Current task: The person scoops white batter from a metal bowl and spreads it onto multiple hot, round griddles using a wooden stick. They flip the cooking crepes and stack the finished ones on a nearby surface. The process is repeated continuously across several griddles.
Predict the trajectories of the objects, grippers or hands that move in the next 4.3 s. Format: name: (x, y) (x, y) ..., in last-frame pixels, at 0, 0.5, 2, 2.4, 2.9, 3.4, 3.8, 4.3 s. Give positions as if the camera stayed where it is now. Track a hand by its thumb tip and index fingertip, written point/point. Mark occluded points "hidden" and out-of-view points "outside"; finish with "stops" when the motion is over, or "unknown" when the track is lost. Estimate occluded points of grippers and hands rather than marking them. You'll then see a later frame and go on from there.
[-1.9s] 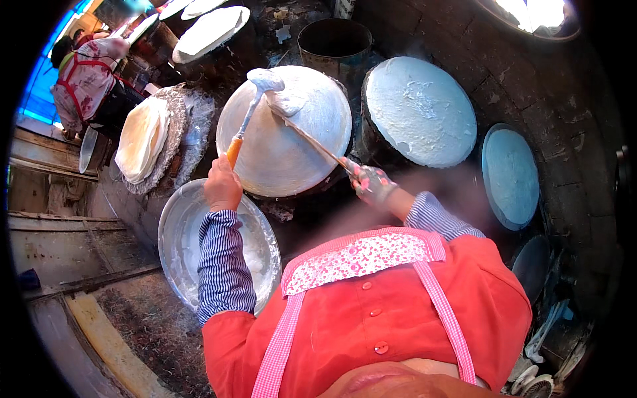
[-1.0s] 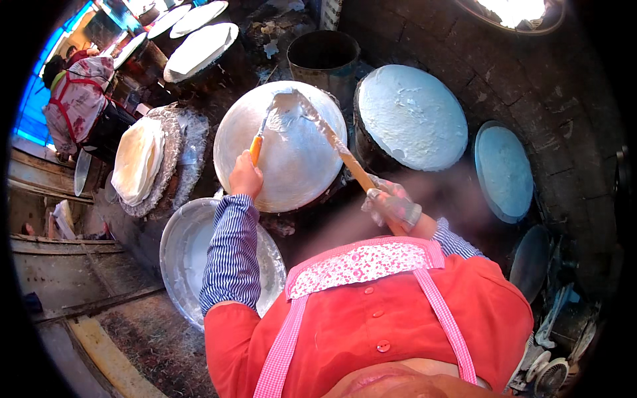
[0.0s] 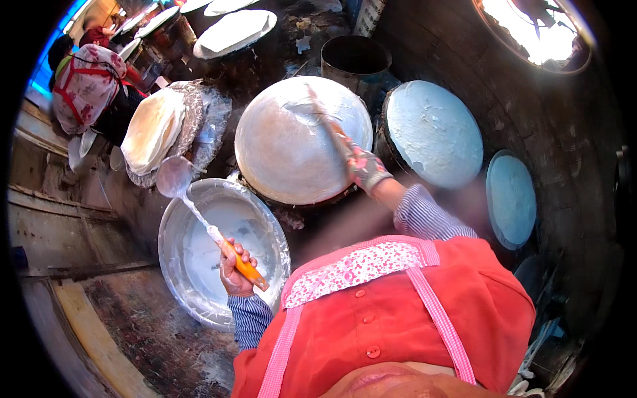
metal ladle with orange handle: (206, 224) (220, 252) (255, 285) (261, 286) (262, 287) (264, 286) (261, 282) (260, 281)
long flat wooden spreading stick: (335, 134) (334, 110) (317, 134) (301, 132) (294, 137) (325, 117) (362, 124) (299, 196)
left hand: (232, 255)/(230, 240) (243, 274)/(241, 265) (276, 295)/(273, 288) (281, 295)/(278, 288) (283, 295)/(280, 288) (284, 295)/(282, 289) (278, 294)/(277, 287) (276, 297)/(275, 289)
right hand: (348, 155)/(348, 143) (345, 127)/(342, 122) (357, 121)/(339, 121) (336, 112)/(321, 118) (327, 107)/(318, 111) (364, 94)/(349, 96) (405, 122)/(386, 117) (326, 229)/(320, 212)

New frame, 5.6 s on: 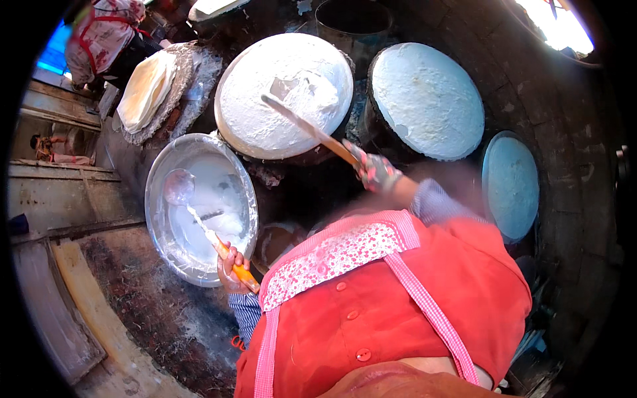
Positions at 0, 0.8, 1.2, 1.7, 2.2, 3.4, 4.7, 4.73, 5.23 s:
metal ladle with orange handle: (208, 232) (305, 109) (286, 78) (192, 204) (205, 228) (200, 226) (218, 253) (215, 254) (227, 247)
long flat wooden spreading stick: (323, 138) (364, 43) (349, 80) (326, 99) (341, 89) (331, 114) (246, 207) (245, 210) (314, 194)
left hand: (231, 253)/(227, 243) (300, 142)/(300, 137) (286, 107)/(286, 100) (211, 222)/(209, 211) (221, 242)/(221, 234) (222, 243)/(219, 235) (241, 263)/(239, 261) (241, 264)/(238, 262) (228, 260)/(235, 253)
right hand: (361, 160)/(352, 140) (374, 61)/(371, 62) (368, 115)/(367, 101) (357, 121)/(352, 106) (359, 125)/(354, 110) (365, 139)/(355, 119) (270, 218)/(266, 217) (270, 221)/(265, 219) (344, 222)/(331, 213)

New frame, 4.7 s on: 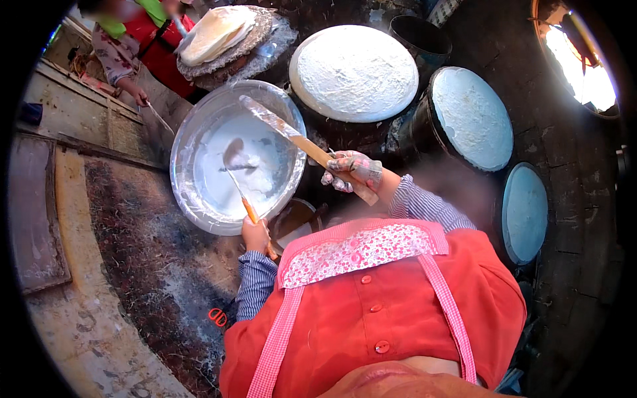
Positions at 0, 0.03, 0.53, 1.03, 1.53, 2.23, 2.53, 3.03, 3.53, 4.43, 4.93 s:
metal ladle with orange handle: (245, 199) (242, 199) (262, 192) (282, 192) (284, 198) (283, 201) (281, 202) (285, 204) (290, 204) (215, 195) (234, 154)
long flat wooden spreading stick: (309, 147) (306, 150) (385, 148) (521, 232) (537, 222) (531, 226) (530, 230) (534, 238) (516, 262) (375, 174) (349, 147)
left hand: (267, 216)/(263, 215) (266, 216)/(263, 215) (258, 205)/(268, 200) (277, 190)/(287, 191) (279, 198)/(288, 198) (284, 197)/(286, 198) (280, 200)/(282, 201) (283, 201)/(286, 202) (289, 204)/(293, 203) (227, 209)/(227, 214) (246, 169)/(247, 174)
right hand: (331, 164)/(323, 165) (329, 167)/(321, 167) (404, 181)/(390, 174) (518, 242)/(513, 239) (532, 236)/(536, 231) (522, 246)/(524, 237) (518, 257)/(524, 246) (526, 256)/(530, 250) (501, 279)/(506, 273) (416, 208)/(407, 191) (396, 175)/(385, 170)

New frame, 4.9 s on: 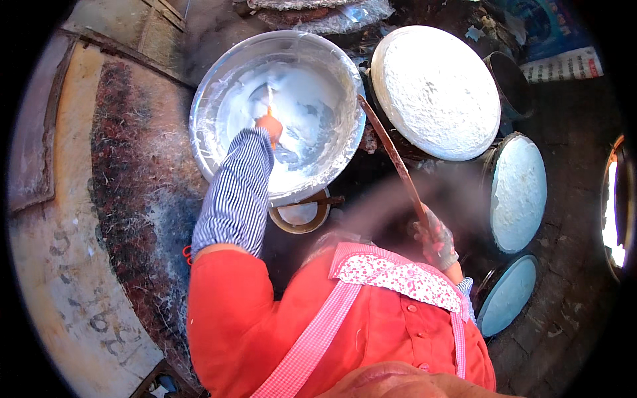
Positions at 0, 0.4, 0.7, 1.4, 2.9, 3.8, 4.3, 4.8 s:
metal ladle with orange handle: (270, 109) (252, 133) (278, 128) (276, 128) (292, 178) (251, 166) (247, 166) (253, 121)
long flat wooden spreading stick: (401, 168) (401, 156) (396, 156) (396, 162) (374, 125) (354, 128) (425, 99) (434, 136)
left hand: (276, 130)/(275, 135) (259, 155)/(254, 158) (278, 150)/(273, 152) (268, 153)/(264, 152) (283, 184)/(290, 193) (249, 179)/(260, 181) (246, 209)/(263, 201) (242, 148)/(257, 147)
right hand: (433, 225)/(423, 208) (418, 217)/(422, 197) (414, 216)/(417, 192) (424, 216)/(418, 198) (405, 126)/(400, 121) (406, 155)/(394, 130) (444, 176)/(446, 146) (433, 202)/(437, 184)

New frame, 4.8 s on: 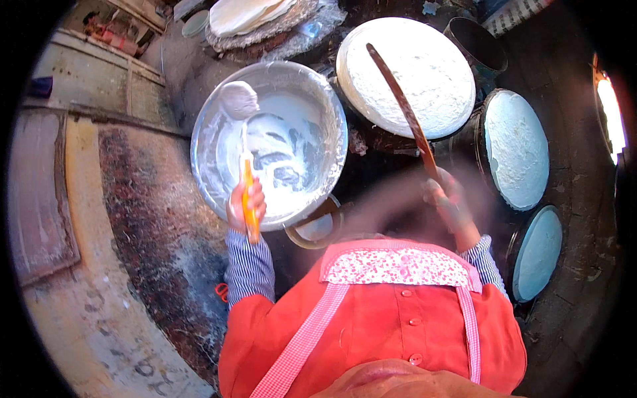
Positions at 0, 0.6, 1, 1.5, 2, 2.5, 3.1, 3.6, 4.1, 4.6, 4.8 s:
metal ladle with orange handle: (245, 157) (285, 189) (518, 307) (495, 366) (505, 348) (512, 339) (510, 337) (526, 330) (545, 314) (552, 295) (553, 297)
long flat wooden spreading stick: (412, 121) (489, 211) (488, 363) (440, 396) (461, 377) (469, 367) (471, 359) (482, 354) (480, 352) (480, 348) (492, 353)
left hand: (241, 183)/(254, 179) (264, 217)/(281, 216) (503, 316)/(497, 316) (491, 363)/(488, 361) (506, 333)/(512, 335) (504, 331)/(512, 327) (500, 330)/(508, 327) (509, 333)/(515, 329) (529, 319)/(530, 315) (530, 308)/(535, 299) (531, 310)/(536, 301)
right hand: (430, 184)/(430, 166) (468, 260)/(471, 244) (470, 364)/(474, 359) (431, 391)/(434, 390) (449, 375)/(453, 374) (458, 363)/(459, 363) (463, 361)/(465, 357) (469, 359)/(472, 357) (468, 360)/(470, 357) (461, 365)/(466, 357) (475, 364)/(480, 359)

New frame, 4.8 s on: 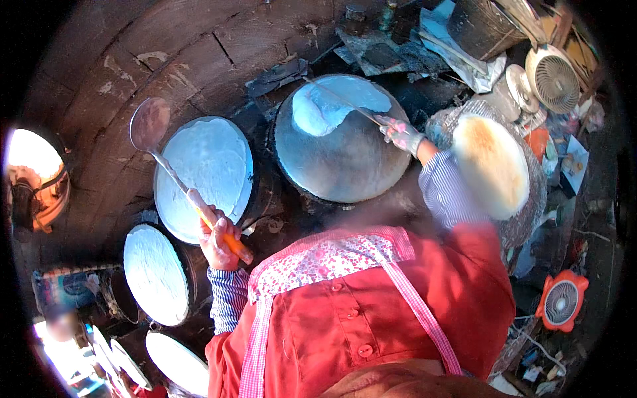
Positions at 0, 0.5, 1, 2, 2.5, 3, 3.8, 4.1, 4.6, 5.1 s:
metal ladle with orange handle: (186, 190) (197, 241) (215, 287) (239, 307) (230, 298) (209, 273) (231, 246) (244, 230) (266, 212) (363, 176)
long flat wooden spreading stick: (356, 107) (362, 138) (351, 137) (374, 128) (377, 138) (363, 178) (377, 190) (380, 191) (395, 181) (404, 105)
left hand: (224, 219)/(214, 208) (245, 255)/(229, 248) (263, 289)/(248, 286) (272, 304)/(262, 303) (267, 299)/(258, 297) (252, 287)/(239, 279) (264, 273)/(256, 263) (275, 261)/(266, 249) (295, 249)/(286, 237) (354, 209)/(350, 205)
right hand: (384, 127)/(375, 119) (407, 139)/(383, 134) (391, 118)/(376, 123) (407, 108)/(392, 106) (411, 118)/(404, 122) (405, 202)/(391, 195) (392, 223)/(389, 220) (401, 222)/(398, 223) (417, 209)/(409, 205) (422, 122)/(414, 111)

